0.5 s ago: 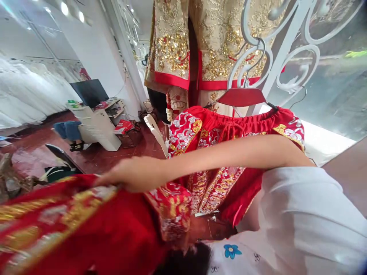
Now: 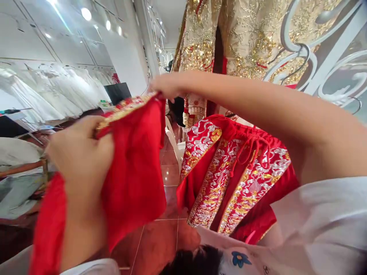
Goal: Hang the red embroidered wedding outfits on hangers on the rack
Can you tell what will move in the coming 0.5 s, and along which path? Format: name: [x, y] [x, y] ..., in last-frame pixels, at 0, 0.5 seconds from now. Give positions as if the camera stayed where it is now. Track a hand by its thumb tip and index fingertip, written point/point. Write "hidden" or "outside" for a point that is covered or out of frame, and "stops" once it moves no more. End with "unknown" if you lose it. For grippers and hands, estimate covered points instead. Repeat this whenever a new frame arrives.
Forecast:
red embroidered jacket: [126, 168] [174, 140]

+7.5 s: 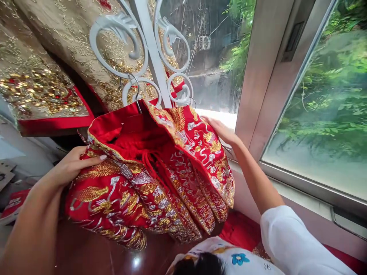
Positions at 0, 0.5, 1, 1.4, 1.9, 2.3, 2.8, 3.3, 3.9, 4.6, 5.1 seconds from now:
red embroidered jacket: [155, 176] [154, 181] [153, 183] [158, 187] [158, 188] [155, 193] [160, 189] [161, 187] [158, 182] [166, 167] [163, 159]
left hand: [108, 161]/[107, 156] [103, 157]/[97, 160] [105, 159]/[103, 158] [97, 148]/[103, 141] [105, 133]/[111, 140] [101, 130]/[111, 136] [117, 128]/[117, 142] [120, 131]/[122, 134] [139, 195]/[136, 196] [164, 195]/[159, 196] [177, 224]/[179, 222]
right hand: [213, 114]/[201, 120] [210, 152]/[214, 156] [205, 130]/[199, 128] [199, 129]/[208, 138] [186, 122]/[192, 133] [187, 126]/[190, 130] [181, 132]/[178, 130] [181, 129]/[186, 136] [195, 164]/[195, 162] [169, 178]/[172, 178] [207, 205]/[210, 205]

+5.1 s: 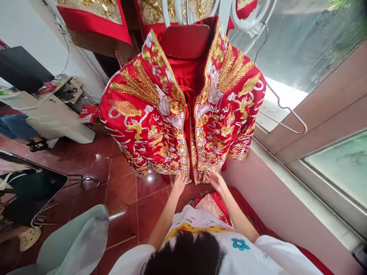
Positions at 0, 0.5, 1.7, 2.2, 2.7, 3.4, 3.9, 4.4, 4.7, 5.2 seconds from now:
red embroidered jacket: [186, 115] [182, 118] [183, 122] [182, 125] [183, 126] [186, 119] [182, 126] [183, 132] [186, 132] [175, 136]
left hand: [181, 172]/[183, 171] [196, 190]/[194, 193] [197, 184]/[194, 189] unknown
right hand: [211, 171]/[214, 173] [206, 188]/[207, 186] [200, 191]/[206, 183] [195, 188]/[196, 185] [195, 195]/[196, 201] [190, 181]/[189, 184] [190, 118]/[187, 126] [257, 46]/[249, 48] [247, 58]/[248, 80] [253, 77]/[256, 99]

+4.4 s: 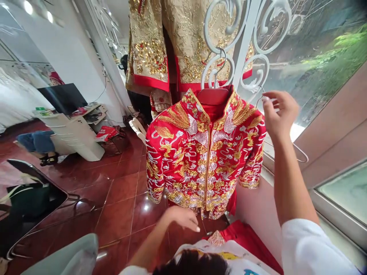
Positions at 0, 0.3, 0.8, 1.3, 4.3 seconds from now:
red embroidered jacket: [204, 153] [205, 153] [195, 156] [202, 157] [204, 154]
right hand: [260, 100]/[254, 100] [253, 105]/[255, 117] [259, 116]/[262, 130] [239, 93]/[251, 107] unknown

